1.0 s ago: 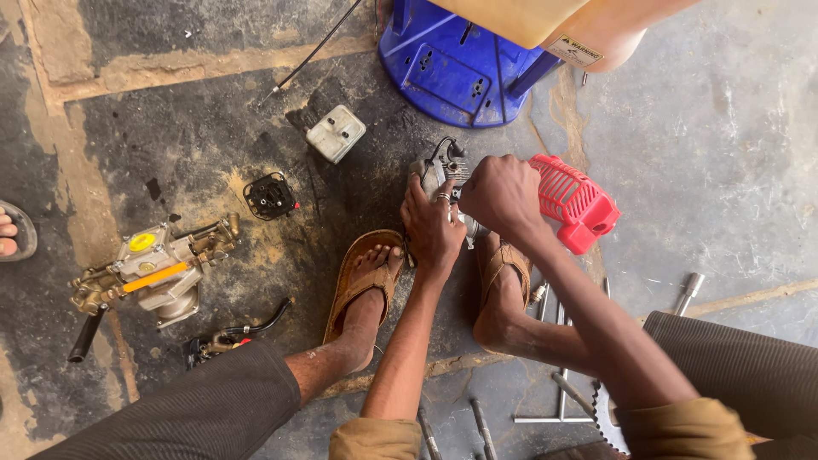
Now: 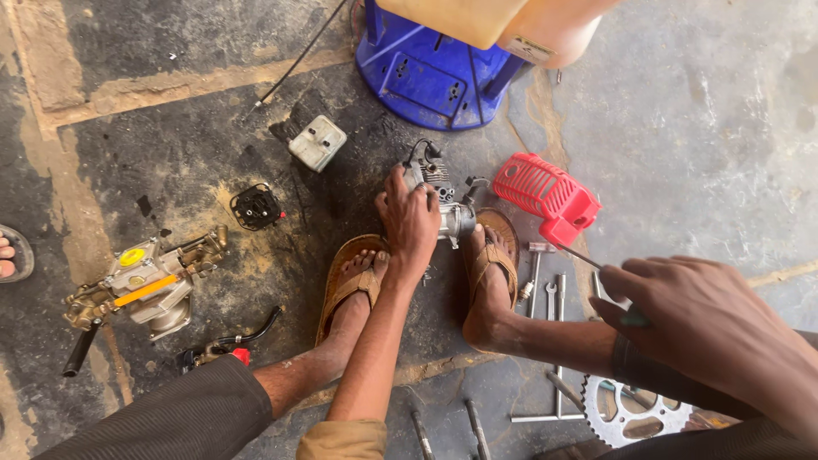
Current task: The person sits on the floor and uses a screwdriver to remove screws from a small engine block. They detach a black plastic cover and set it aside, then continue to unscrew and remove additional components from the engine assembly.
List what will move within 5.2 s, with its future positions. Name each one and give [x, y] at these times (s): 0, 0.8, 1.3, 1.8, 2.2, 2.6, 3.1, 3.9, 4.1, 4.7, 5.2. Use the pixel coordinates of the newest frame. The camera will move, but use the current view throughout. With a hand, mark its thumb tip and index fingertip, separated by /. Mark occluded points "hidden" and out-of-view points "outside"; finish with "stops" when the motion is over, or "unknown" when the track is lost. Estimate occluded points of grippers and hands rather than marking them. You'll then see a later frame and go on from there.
teal T-handle screwdriver: [611, 284] [581, 285] [570, 283] [561, 288] [560, 288] [559, 290] [561, 290] [562, 292] [567, 295] [585, 278] [569, 278]
left hand: [437, 200]/[426, 193] [409, 184]/[409, 184] [429, 197]/[426, 190] [422, 205]/[411, 210] [420, 202]/[418, 200] [412, 180]/[422, 180] [411, 184]/[419, 181] [396, 148]/[388, 150] [300, 133]/[312, 142] [285, 205]/[238, 203] [287, 208]/[239, 203]
right hand: [602, 311]/[612, 297] [580, 316]/[589, 298] [580, 319]/[583, 298] [555, 333]/[579, 305] [557, 332]/[574, 303] [560, 331]/[573, 303] [562, 331]/[574, 305] [562, 336]/[580, 315] [563, 333]/[581, 317] [598, 315]/[594, 292] [574, 319]/[571, 293]

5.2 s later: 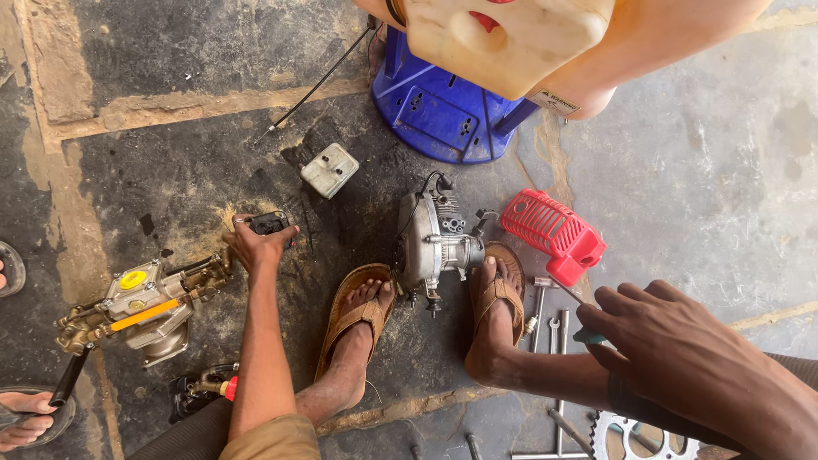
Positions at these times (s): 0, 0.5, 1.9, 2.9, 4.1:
small silver engine block: [435, 243] [435, 243] [452, 226] [489, 247] [468, 233]
teal T-handle screwdriver: [583, 310] [611, 304] [635, 276] stops
black plastic cover: [267, 225] [271, 227] [288, 235] stops
left hand: [294, 227]/[246, 221] [298, 226]/[264, 223] [465, 238]/[407, 204] [454, 255]/[468, 231] [442, 256]/[451, 247]
right hand: [593, 354]/[589, 327] [643, 355]/[635, 321] [653, 253]/[646, 240] [587, 269]/[571, 195] [507, 277]/[516, 214]

